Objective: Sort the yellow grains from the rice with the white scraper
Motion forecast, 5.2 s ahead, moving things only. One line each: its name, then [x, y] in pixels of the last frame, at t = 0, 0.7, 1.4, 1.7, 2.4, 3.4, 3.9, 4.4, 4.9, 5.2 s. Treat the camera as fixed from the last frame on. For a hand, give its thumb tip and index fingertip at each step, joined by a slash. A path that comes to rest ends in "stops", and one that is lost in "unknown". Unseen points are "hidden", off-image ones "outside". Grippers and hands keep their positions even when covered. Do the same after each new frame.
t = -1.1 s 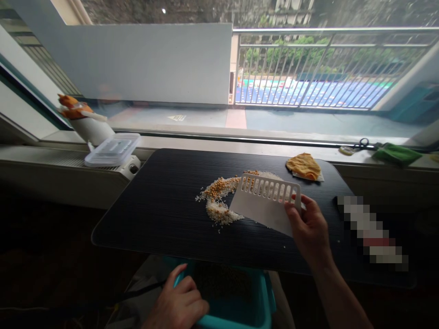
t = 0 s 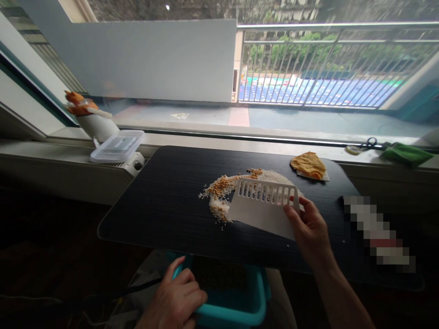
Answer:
white slotted scraper: [265, 206] [260, 207] [246, 217] [223, 229] [263, 209] [234, 237] [258, 206] [261, 209] stops
teal plastic bin: [220, 289] [216, 289] [207, 289] [197, 287] [210, 290] [201, 285] [208, 286] stops
pile of rice and yellow grains: [232, 186] [228, 186] [237, 185] [237, 185] [237, 185] [237, 185] [241, 178] stops
left hand: [186, 310]/[200, 313] [184, 312]/[196, 311] [173, 314]/[188, 316] [166, 314]/[177, 316] [176, 313]/[192, 313] [170, 307]/[184, 308] [178, 305]/[190, 308] [177, 306]/[190, 309] [177, 306]/[191, 309] [176, 305]/[193, 307]
right hand: [285, 204]/[287, 199] [280, 205]/[281, 199] [266, 213]/[266, 207] [245, 223]/[244, 221] [280, 211]/[280, 208] [260, 232]/[258, 232] [275, 209]/[275, 209] [279, 210]/[279, 209] stops

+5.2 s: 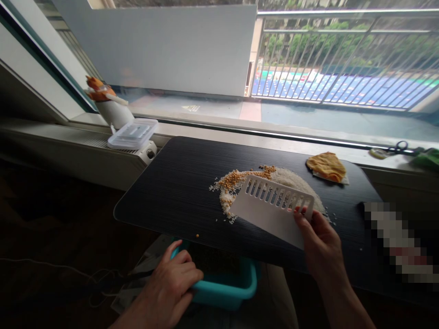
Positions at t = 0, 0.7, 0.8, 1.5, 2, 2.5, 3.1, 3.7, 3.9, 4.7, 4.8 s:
white slotted scraper: [273, 209] [245, 227] [234, 229] [257, 218] [269, 198] [272, 205] [273, 205] [273, 229] [266, 223] [270, 211] [263, 208]
teal plastic bin: [215, 275] [202, 271] [197, 268] [202, 274] [224, 283] [222, 280] [222, 280] [221, 278] stops
left hand: [184, 289]/[200, 293] [173, 285]/[187, 290] [169, 283]/[181, 287] [168, 290]/[183, 293] [188, 294]/[204, 298] [189, 290]/[206, 294] [189, 290]/[205, 294] [193, 286]/[207, 292] [192, 287]/[206, 292] [189, 287]/[205, 290] [189, 285]/[205, 287]
right hand: [294, 211]/[292, 209] [269, 229]/[265, 227] [257, 231]/[254, 229] [278, 226]/[278, 223] [290, 208]/[290, 207] [293, 213]/[293, 212] [293, 213]/[293, 212] [296, 234]/[297, 233] [290, 232]/[290, 230] [289, 223]/[290, 223] [282, 219]/[284, 218]

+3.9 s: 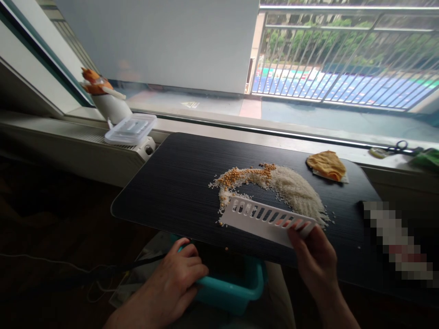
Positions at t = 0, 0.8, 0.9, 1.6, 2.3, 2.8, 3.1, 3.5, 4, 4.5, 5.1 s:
white slotted scraper: [266, 221] [270, 209] [263, 205] [240, 239] [270, 206] [262, 197] [258, 200] [261, 205] [246, 204] [188, 223] [267, 248]
teal plastic bin: [219, 275] [218, 275] [217, 274] [210, 271] [216, 273] [216, 273] [215, 272] [211, 271] [196, 265] [172, 260] [210, 278]
left hand: [190, 284]/[204, 289] [187, 284]/[204, 287] [187, 282]/[203, 284] [183, 280]/[195, 286] [187, 282]/[202, 287] [188, 279]/[202, 284] [187, 279]/[201, 284] [185, 276]/[198, 281] [171, 270]/[184, 275] [142, 267]/[158, 269] [179, 279]/[192, 285]
right hand: [290, 229]/[290, 228] [289, 221]/[290, 220] [282, 216]/[284, 216] [266, 246]/[263, 239] [288, 217]/[289, 216] [280, 208]/[282, 207] [276, 207]/[277, 207] [280, 214]/[282, 214] [264, 212]/[265, 212] [214, 220]/[212, 221] [292, 255]/[291, 248]

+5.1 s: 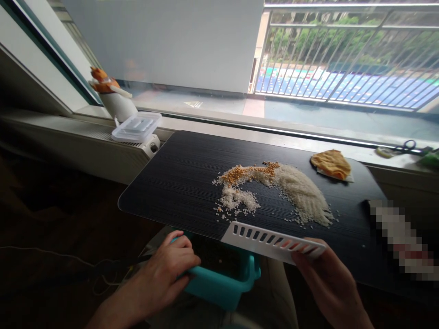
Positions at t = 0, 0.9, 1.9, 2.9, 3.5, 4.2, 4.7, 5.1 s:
white slotted scraper: [270, 243] [250, 226] [288, 193] [276, 196] [272, 200] [253, 227] [248, 209] [283, 194]
pile of rice and yellow grains: [263, 175] [263, 175] [248, 176] [265, 171] [264, 175] [265, 178] [265, 178] [247, 176]
left hand: [183, 271]/[195, 277] [183, 269]/[194, 274] [193, 268]/[203, 277] [196, 268]/[206, 276] [194, 270]/[205, 278] [192, 270]/[202, 277] [187, 270]/[200, 277] [191, 268]/[202, 276]
right hand: [295, 250]/[294, 243] [267, 237]/[267, 232] [302, 209]/[308, 210] [295, 207]/[296, 205] [292, 210]/[294, 208] [277, 236]/[274, 231] [263, 219]/[266, 222] [296, 204]/[303, 209]

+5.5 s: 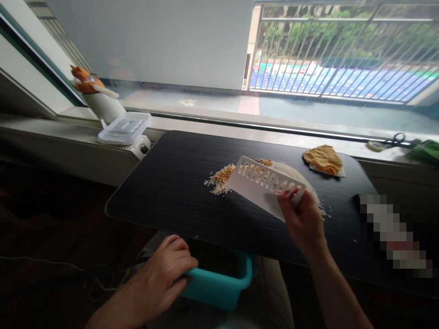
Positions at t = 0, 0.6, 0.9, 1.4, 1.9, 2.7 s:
white slotted scraper: [264, 186] [262, 186] [267, 192] [261, 190] [256, 186] [240, 215]
pile of rice and yellow grains: [231, 175] [228, 176] [231, 176] [228, 177] [222, 178] [256, 178]
right hand: [278, 194]/[283, 195] [278, 192]/[282, 192] [282, 197]/[285, 196] [278, 196]/[281, 197] [273, 192]/[276, 192] [263, 224]/[259, 221]

